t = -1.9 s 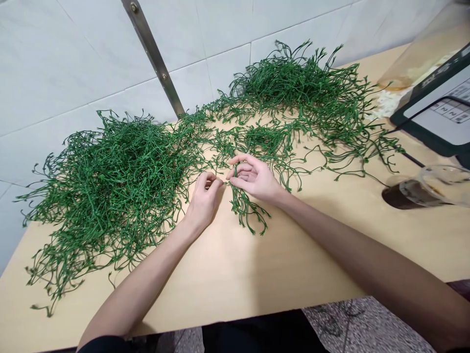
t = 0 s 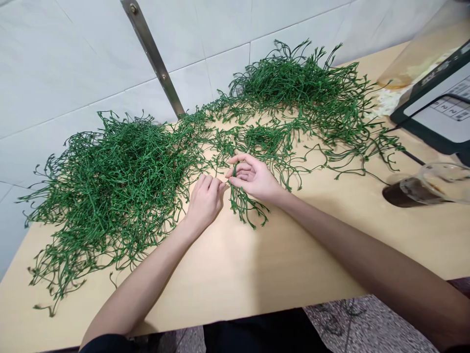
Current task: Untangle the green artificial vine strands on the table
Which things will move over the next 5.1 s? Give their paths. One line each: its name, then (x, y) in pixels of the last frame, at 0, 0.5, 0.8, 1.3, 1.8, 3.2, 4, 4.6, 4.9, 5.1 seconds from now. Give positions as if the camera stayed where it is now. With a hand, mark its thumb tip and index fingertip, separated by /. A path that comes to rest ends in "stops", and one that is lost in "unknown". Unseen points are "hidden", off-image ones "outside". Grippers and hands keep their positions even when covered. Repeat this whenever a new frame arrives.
small bunch of green artificial vine strands: (242, 199) (242, 199) (242, 200) (241, 200) (241, 200) (241, 200) (239, 200) (233, 195) (232, 196) (229, 195)
left hand: (223, 184)/(222, 192) (227, 186)/(225, 184) (224, 185)/(223, 187) (225, 186)/(226, 185) (227, 186)/(226, 189) (227, 185)/(225, 189) (223, 182)/(219, 198) (213, 179)/(216, 175) (222, 184)/(225, 178) (220, 183)/(225, 179)

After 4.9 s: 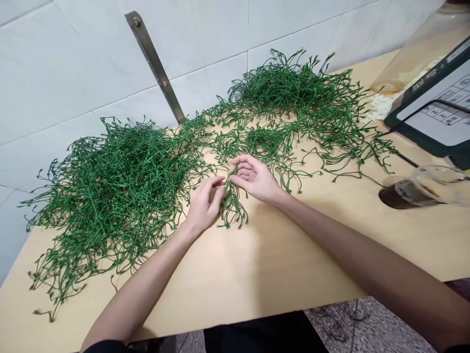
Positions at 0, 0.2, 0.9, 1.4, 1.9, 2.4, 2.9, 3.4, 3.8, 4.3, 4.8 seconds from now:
small bunch of green artificial vine strands: (231, 199) (229, 198) (233, 200) (233, 199) (240, 183) (238, 181) (236, 182) (233, 182) (228, 183) (224, 185) (223, 189)
left hand: (222, 187)/(224, 181) (220, 187)/(225, 183) (217, 187)/(220, 179) (221, 186)/(222, 184) (229, 192)/(228, 197) (225, 192)/(229, 191) (238, 202)/(233, 199) (231, 194)/(231, 191) (231, 193)/(226, 193) (228, 192)/(223, 195) (223, 189)/(224, 189)
right hand: (229, 180)/(232, 165) (229, 180)/(232, 165) (230, 181)/(230, 167) (231, 179)/(232, 166) (244, 163)/(248, 154) (247, 160)/(250, 153) (244, 165)/(247, 154) (242, 166)/(246, 154) (240, 167)/(248, 155) (243, 164)/(251, 155) (231, 191)/(220, 188)

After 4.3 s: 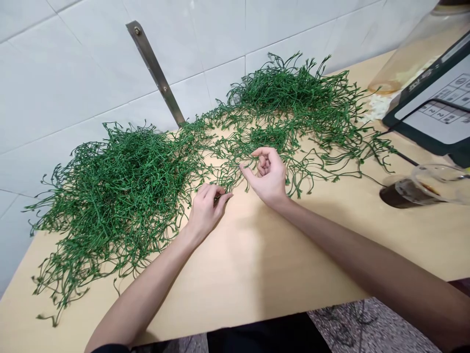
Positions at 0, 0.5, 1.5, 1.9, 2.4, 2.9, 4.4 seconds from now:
small bunch of green artificial vine strands: (225, 187) (224, 191) (225, 190) (226, 188) (228, 190) (230, 192) (231, 195)
left hand: (229, 193)/(224, 197) (224, 191)/(225, 191) (222, 191)/(224, 188) (224, 191)/(224, 188) (221, 189)/(222, 187) (222, 189)/(223, 185) (221, 187)/(222, 196)
right hand: (244, 166)/(251, 157) (232, 193)/(220, 190) (232, 190)/(221, 190) (229, 189)/(222, 190) (228, 188)/(224, 190) (229, 190)/(224, 188) (227, 191)/(228, 194)

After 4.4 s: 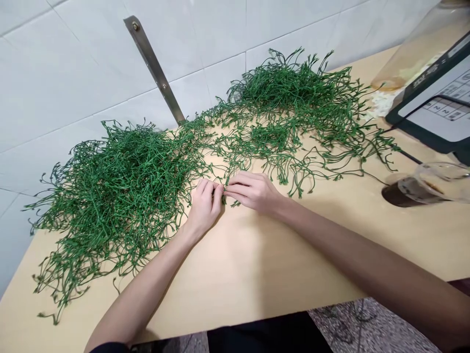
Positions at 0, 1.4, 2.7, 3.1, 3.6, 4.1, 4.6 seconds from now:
left hand: (221, 186)/(222, 195) (223, 187)/(222, 187) (222, 187)/(221, 196) (229, 192)/(225, 187) (226, 192)/(224, 195) (224, 193)/(223, 197) (230, 216)/(228, 196)
right hand: (227, 190)/(228, 192) (230, 187)/(233, 190) (230, 187)/(231, 191) (231, 187)/(227, 189) (230, 189)/(227, 191) (248, 169)/(242, 174) (232, 173)/(238, 175)

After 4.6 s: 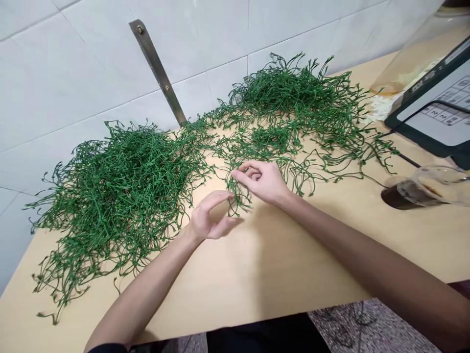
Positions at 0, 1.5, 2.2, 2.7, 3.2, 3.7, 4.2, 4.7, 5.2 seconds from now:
small bunch of green artificial vine strands: (238, 194) (243, 184) (236, 197) (234, 199) (237, 200) (236, 200) (236, 201) stops
left hand: (232, 217)/(230, 196) (206, 185)/(212, 178) (235, 193)/(227, 189) (230, 189)/(220, 185) (231, 191)/(226, 188) (229, 190)/(222, 184) (219, 180)/(224, 187) (226, 189)/(229, 194) (234, 193)/(230, 188)
right hand: (233, 174)/(240, 176) (243, 172)/(243, 164) (229, 186)/(234, 178) (228, 187)/(234, 179) (229, 193)/(234, 179) (229, 191)/(234, 180) (229, 195)/(236, 183) (230, 192)/(234, 184) (233, 191)/(235, 183)

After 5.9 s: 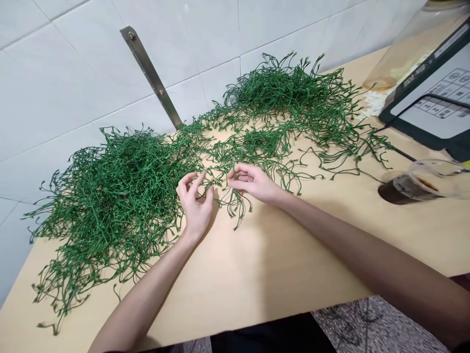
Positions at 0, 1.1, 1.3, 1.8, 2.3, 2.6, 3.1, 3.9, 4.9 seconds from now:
left hand: (212, 186)/(209, 175) (230, 195)/(221, 190) (226, 193)/(222, 188) (231, 197)/(232, 193) (225, 192)/(227, 189) (225, 192)/(226, 191) (229, 194)/(227, 192) (225, 197)/(228, 202) (224, 196)/(229, 197)
right hand: (226, 185)/(230, 180) (226, 190)/(227, 181) (225, 191)/(228, 182) (226, 189)/(232, 180) (226, 191)/(232, 181) stops

